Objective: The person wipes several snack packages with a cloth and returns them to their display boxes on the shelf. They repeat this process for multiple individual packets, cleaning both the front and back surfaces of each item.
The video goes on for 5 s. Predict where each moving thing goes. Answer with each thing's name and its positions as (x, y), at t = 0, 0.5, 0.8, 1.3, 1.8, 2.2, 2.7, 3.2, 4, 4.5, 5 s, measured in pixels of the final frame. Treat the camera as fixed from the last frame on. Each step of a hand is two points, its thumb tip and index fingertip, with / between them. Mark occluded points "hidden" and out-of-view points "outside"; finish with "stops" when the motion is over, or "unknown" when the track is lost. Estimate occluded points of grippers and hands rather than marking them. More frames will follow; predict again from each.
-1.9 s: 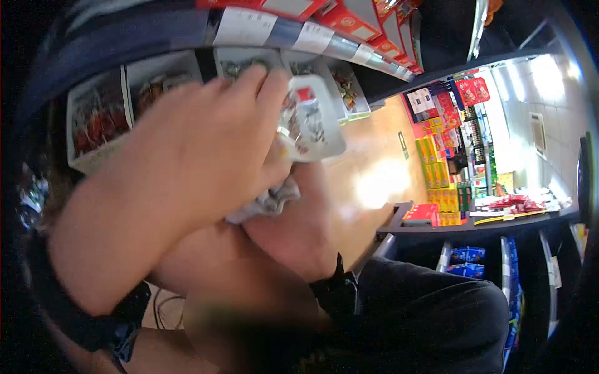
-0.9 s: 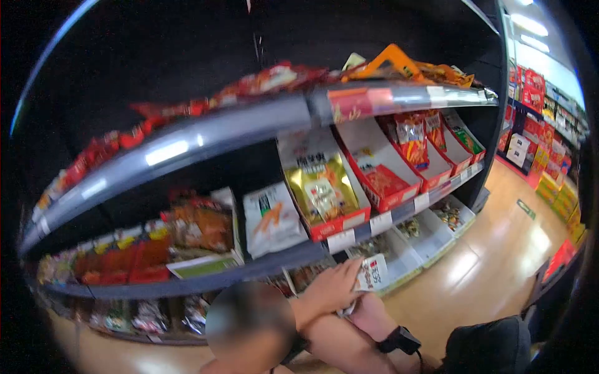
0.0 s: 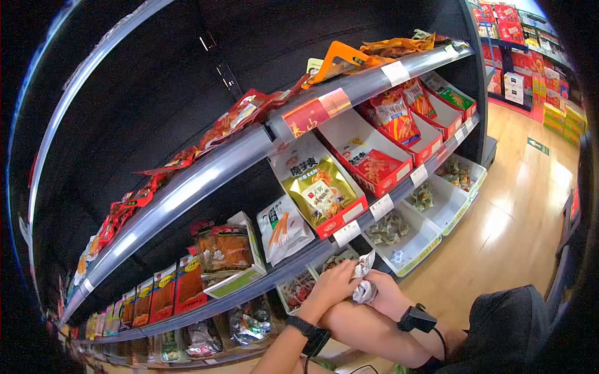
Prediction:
light grey cloth: (364, 292) (364, 291) (364, 291) (360, 293) (362, 295) (364, 293) (369, 294) (369, 286) (365, 294) (369, 288) (381, 278)
white chicken wing snack packet: (363, 266) (381, 276) (366, 262) (357, 268) (360, 270) (362, 274) (379, 272) (359, 265) (368, 272) (368, 268) (378, 257)
left hand: (360, 278)/(355, 264) (366, 279)/(373, 259) (354, 273)/(352, 252) (354, 279)/(348, 265) (355, 282)/(352, 266) (356, 285)/(356, 265) (363, 285)/(370, 260) (363, 276)/(350, 264) (355, 290)/(358, 264) (354, 280)/(355, 261) (366, 272)/(364, 254)
right hand: (364, 275)/(357, 271) (365, 283)/(361, 272) (366, 270)/(361, 260) (363, 276)/(356, 272) (362, 275)/(354, 273) (366, 274)/(357, 272) (373, 271)/(365, 266) (371, 270)/(370, 261) (365, 274)/(360, 270) (368, 267)/(361, 262) (381, 259)/(373, 252)

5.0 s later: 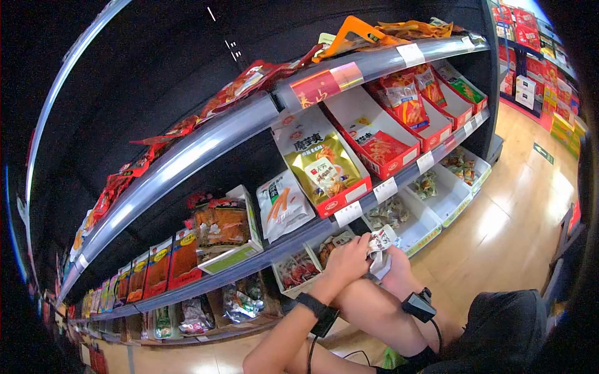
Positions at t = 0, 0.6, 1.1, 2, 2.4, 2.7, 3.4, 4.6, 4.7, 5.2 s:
light grey cloth: (380, 264) (373, 274) (361, 280) (373, 263) (361, 282) (372, 273) (384, 229) (381, 247) (382, 248) (374, 249)
white chicken wing snack packet: (379, 241) (380, 247) (364, 237) (362, 246) (349, 241) (368, 235) (384, 252) (350, 236) (350, 236) (347, 232)
left hand: (365, 256)/(365, 237) (362, 260)/(370, 230) (368, 251)/(355, 225) (368, 261)/(357, 234) (360, 250)/(338, 225) (378, 250)/(372, 223) (381, 273)/(381, 238) (357, 245)/(353, 221) (357, 245)/(352, 222) (343, 237)/(352, 226)
right hand: (382, 244)/(374, 236) (377, 244)/(375, 235) (359, 259)/(354, 252) (368, 256)/(369, 243) (358, 274)/(351, 265) (372, 253)/(366, 242) (392, 235)/(385, 225) (387, 235)/(378, 229) (387, 236)/(378, 231) (383, 243)/(379, 230)

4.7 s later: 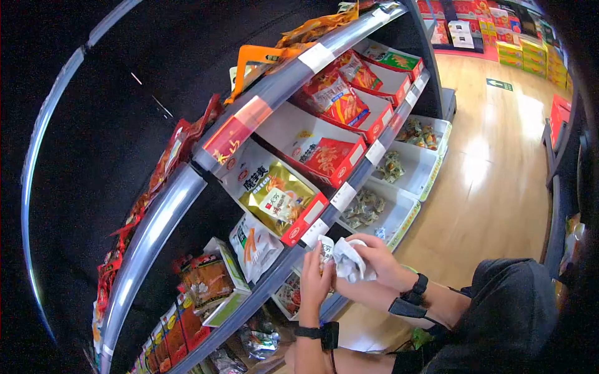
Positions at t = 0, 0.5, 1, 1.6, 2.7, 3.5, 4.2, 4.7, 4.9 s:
light grey cloth: (352, 260) (346, 262) (362, 248) (382, 232) (416, 198) (402, 198) (375, 210) (392, 217) (377, 227)
white chicken wing snack packet: (325, 252) (319, 251) (361, 225) (328, 270) (282, 203) (292, 206) stops
left hand: (331, 262)/(318, 242) (310, 262)/(318, 247) (375, 234)/(352, 216) (338, 275)/(322, 263) (288, 218)/(277, 209) (338, 253)/(339, 250) (332, 260)/(329, 252) (338, 272)/(338, 264) (340, 265)/(341, 255)
right hand: (351, 247)/(342, 245) (351, 254)/(344, 242) (365, 245)/(359, 239) (384, 224)/(371, 218) (418, 190)/(410, 184) (392, 199)/(387, 195) (373, 203)/(370, 196) (394, 212)/(388, 205) (387, 222)/(382, 210)

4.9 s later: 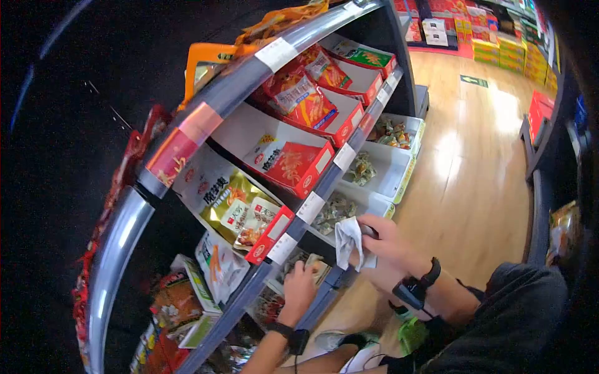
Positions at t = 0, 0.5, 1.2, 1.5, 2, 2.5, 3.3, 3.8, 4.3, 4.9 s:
light grey cloth: (349, 242) (306, 246) (282, 220) (284, 221) (286, 238) (288, 249) (269, 241) (285, 198) (279, 230) (282, 204)
white chicken wing snack packet: hidden (289, 244) (260, 223) (273, 227) hidden hidden hidden (266, 211) (262, 211) (287, 217)
left hand: (312, 280)/(313, 269) (286, 248)/(287, 246) (261, 238)/(262, 236) (254, 234)/(254, 234) (279, 224)/(266, 215) (272, 233)/(263, 221) (257, 249)/(262, 236) (285, 227)/(270, 218) (298, 232)/(268, 216) (312, 234)/(289, 215)
right hand: (360, 237)/(354, 224) (311, 245)/(299, 234) (294, 221)/(293, 203) (304, 220)/(293, 204) (302, 241)/(286, 218) (290, 259)/(279, 242) (285, 241)/(275, 226) (287, 196)/(266, 168) (290, 233)/(279, 216) (291, 210)/(284, 193)

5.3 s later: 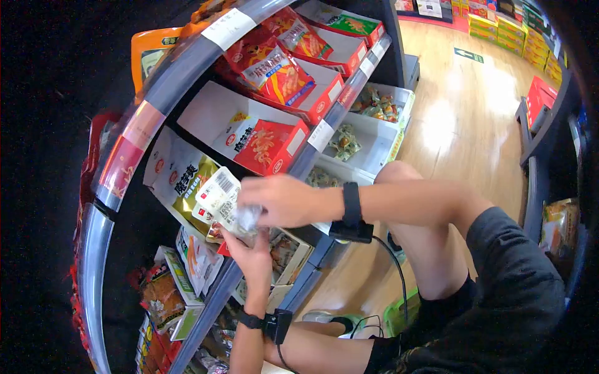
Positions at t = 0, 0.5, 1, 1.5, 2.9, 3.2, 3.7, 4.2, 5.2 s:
light grey cloth: (247, 217) (244, 204) (256, 250) (260, 242) (234, 237) (234, 203) (243, 215) (242, 211) (259, 222)
white chicken wing snack packet: (227, 202) (237, 207) (238, 218) (210, 223) (228, 211) (247, 230) (253, 230) (255, 228) (238, 221)
left hand: (263, 227)/(230, 211) (246, 227)/(233, 212) (233, 228)/(236, 216) (205, 225)/(204, 216) (223, 239)/(234, 223) (224, 245)/(249, 223) (234, 238)/(255, 225) (246, 238)/(265, 221) (232, 236)/(239, 221)
right hand: (258, 219)/(246, 204) (255, 206)/(243, 189) (267, 252)/(252, 245) (273, 240)/(259, 236) (244, 240)/(228, 230) (242, 209)/(229, 198) (252, 221)/(241, 211) (252, 215)/(241, 207) (266, 225)/(257, 214)

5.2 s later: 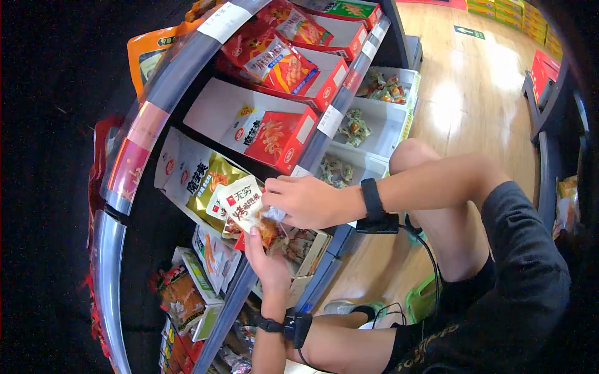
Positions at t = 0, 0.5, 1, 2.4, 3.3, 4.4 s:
light grey cloth: (274, 213) (285, 257) hidden hidden hidden (249, 223)
white chicken wing snack packet: (253, 214) (241, 220) (223, 215) (233, 192) stops
white chicken wing snack packet: hidden hidden hidden hidden (299, 237) (267, 249)
left hand: (247, 229)/(253, 214) (242, 232)/(250, 220) (223, 225)/(216, 217) (298, 250)/(300, 239) (300, 239)/(293, 235) (226, 223)/(234, 217)
right hand: (281, 216)/(271, 205) (296, 258)/(287, 250) (344, 298)/(340, 294) (327, 275)/(324, 271) (322, 248)/(320, 243) (257, 227)/(246, 217)

